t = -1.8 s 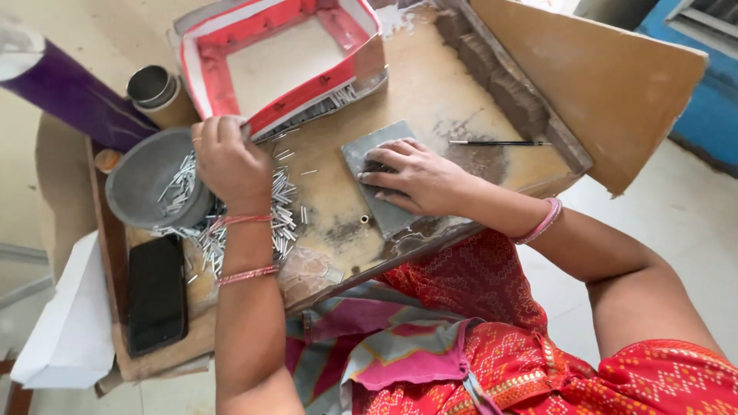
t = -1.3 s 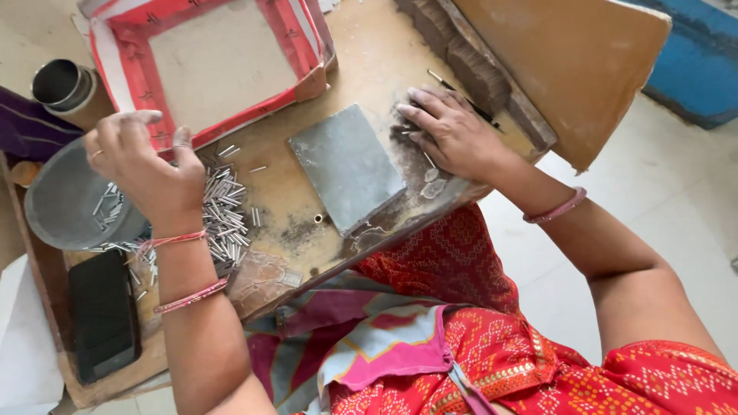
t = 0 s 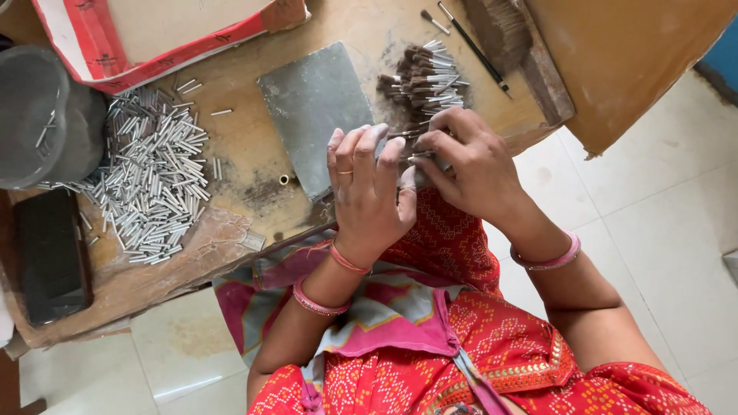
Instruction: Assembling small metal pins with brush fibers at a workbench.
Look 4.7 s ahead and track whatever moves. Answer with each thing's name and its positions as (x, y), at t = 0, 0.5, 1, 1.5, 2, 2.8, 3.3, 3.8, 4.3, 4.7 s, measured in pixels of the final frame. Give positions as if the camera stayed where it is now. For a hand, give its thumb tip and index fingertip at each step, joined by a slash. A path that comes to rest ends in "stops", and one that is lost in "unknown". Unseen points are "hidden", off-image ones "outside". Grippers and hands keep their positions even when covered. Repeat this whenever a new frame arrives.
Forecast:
bundle of brush tips with metal ferrules: hidden (416, 153) (417, 154) (419, 158) (422, 161) (420, 160) (420, 163) stops
left hand: (408, 172)/(396, 137) (406, 174)/(412, 154) (411, 173)/(410, 163) (411, 173)/(409, 147) (413, 174)/(414, 154) (408, 180)/(413, 161) (407, 173)/(409, 138) (404, 180)/(408, 146) (406, 179)/(408, 153) (407, 179)/(409, 154)
right hand: (421, 161)/(423, 141) (428, 136)/(424, 122) (443, 134)/(449, 128) (437, 159)/(439, 149) (465, 143)/(450, 136) (445, 143)/(447, 128) (456, 130)/(450, 117) (430, 128)/(430, 112) stops

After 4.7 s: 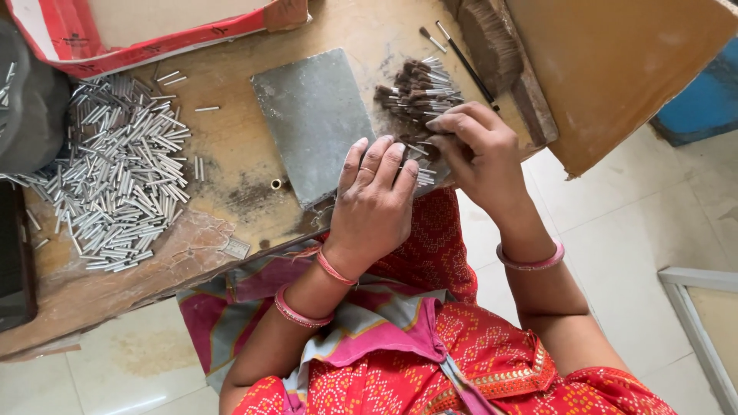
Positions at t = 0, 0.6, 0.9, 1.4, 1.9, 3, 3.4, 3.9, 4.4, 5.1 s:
left hand: (409, 186)/(412, 162) (410, 186)/(413, 163) (410, 189)/(412, 161) (412, 188)/(414, 164) (404, 189)/(418, 148) (407, 192)/(415, 174) (407, 191)/(415, 173) (407, 193)/(415, 175) (407, 193)/(416, 177) (404, 192)/(419, 163)
right hand: (439, 137)/(441, 123) (438, 149)/(442, 143) (440, 157)/(443, 148) (437, 150)/(439, 133) (480, 157)/(457, 112) (456, 141)/(455, 122) (448, 139)/(444, 126) (444, 140)/(445, 132) (453, 149)/(455, 140) (435, 104)/(437, 98)

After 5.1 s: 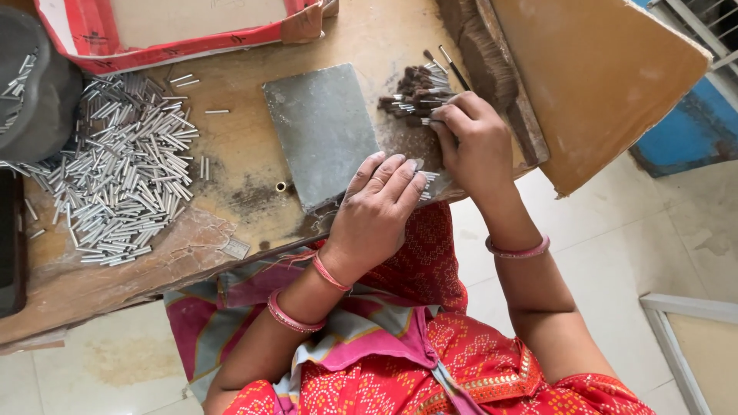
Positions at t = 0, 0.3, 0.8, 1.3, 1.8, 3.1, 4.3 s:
right hand: (436, 122)/(438, 116) (467, 153)/(458, 140) (457, 141)/(457, 132) (450, 133)/(449, 114) (454, 129)/(451, 116) (453, 146)/(452, 136) (449, 149)/(451, 139)

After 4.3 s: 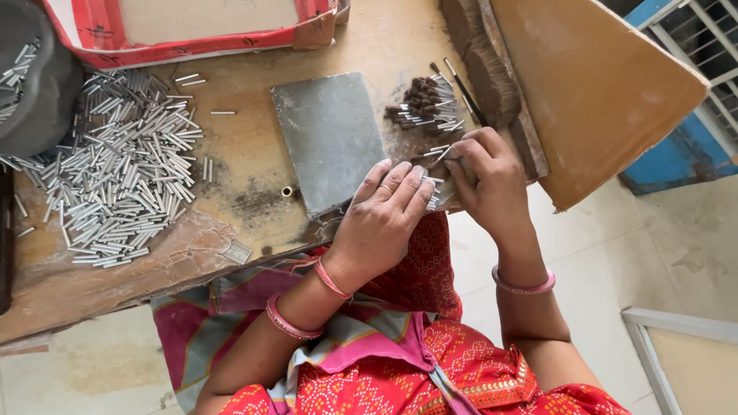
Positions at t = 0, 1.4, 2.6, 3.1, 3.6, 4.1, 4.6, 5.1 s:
right hand: (452, 160)/(455, 150) (441, 171)/(436, 162) (455, 140)/(457, 130) (445, 169)/(440, 160) (459, 135)/(463, 125) (459, 129)/(458, 120) (464, 134)/(465, 128) (458, 159)/(456, 154)

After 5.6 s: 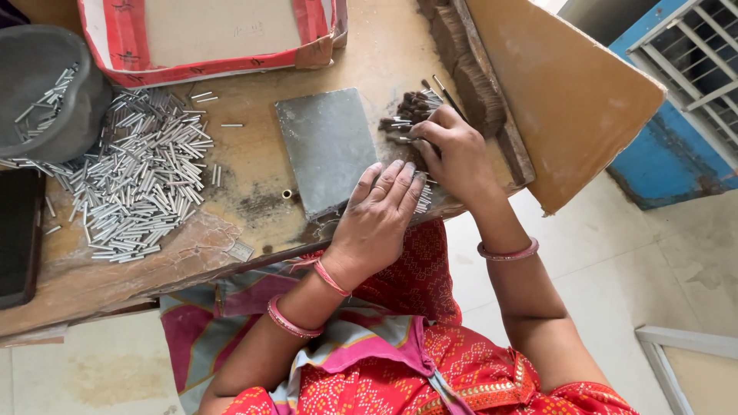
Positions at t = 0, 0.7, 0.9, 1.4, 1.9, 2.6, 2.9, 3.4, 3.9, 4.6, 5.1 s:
bundle of brush tips with metal ferrules: (423, 195) (424, 192) (423, 193) (424, 192) (425, 190) (442, 178) (444, 179) (442, 164) (443, 165) (434, 169) (436, 169)
left hand: (402, 211)/(416, 172) (401, 210)/(416, 172) (402, 210)/(416, 171) (402, 210)/(416, 171) (404, 211)/(418, 172) (423, 197)/(436, 156) (428, 202)/(439, 164) (423, 185)/(432, 143) (430, 180)/(446, 128) (425, 175)/(422, 115) (432, 121)/(429, 99)
right hand: (419, 142)/(415, 132) (449, 136)/(449, 132) (434, 132)/(428, 122) (446, 129)/(441, 123) (445, 132)/(444, 127) (453, 159)/(445, 152) (388, 142)/(402, 125) (429, 116)/(433, 110) (488, 126)/(469, 97) (444, 115)/(433, 97) (487, 118)/(474, 91)

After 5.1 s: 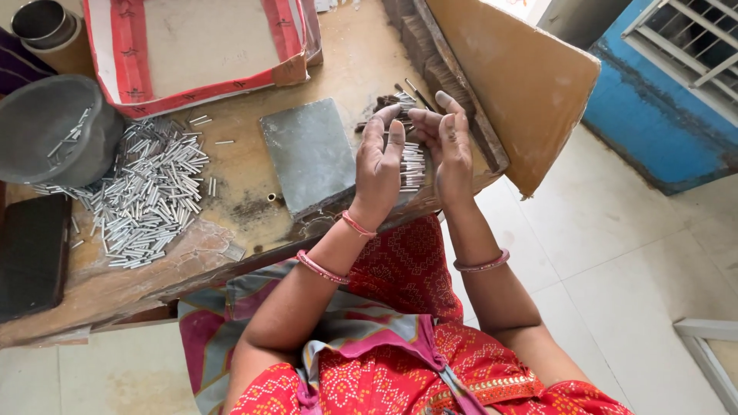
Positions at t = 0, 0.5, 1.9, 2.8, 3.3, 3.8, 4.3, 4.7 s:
bundle of brush tips with metal ferrules: (411, 167) (409, 167) (393, 252) (318, 178) (276, 137) (276, 136) (278, 135) hidden
left hand: (398, 123)/(395, 105) (399, 122)/(409, 109) (426, 259)/(411, 247) (354, 186)/(353, 192) (278, 131)/(268, 135) (273, 130)/(267, 130) (286, 133)/(271, 137) (344, 198)/(337, 197)
right hand: (449, 115)/(438, 93) (437, 119)/(427, 95) (461, 235)/(442, 202) (426, 171)/(428, 157) (416, 163)/(418, 156) (421, 165)/(421, 158) (426, 169)/(426, 163) (424, 173)/(425, 166)

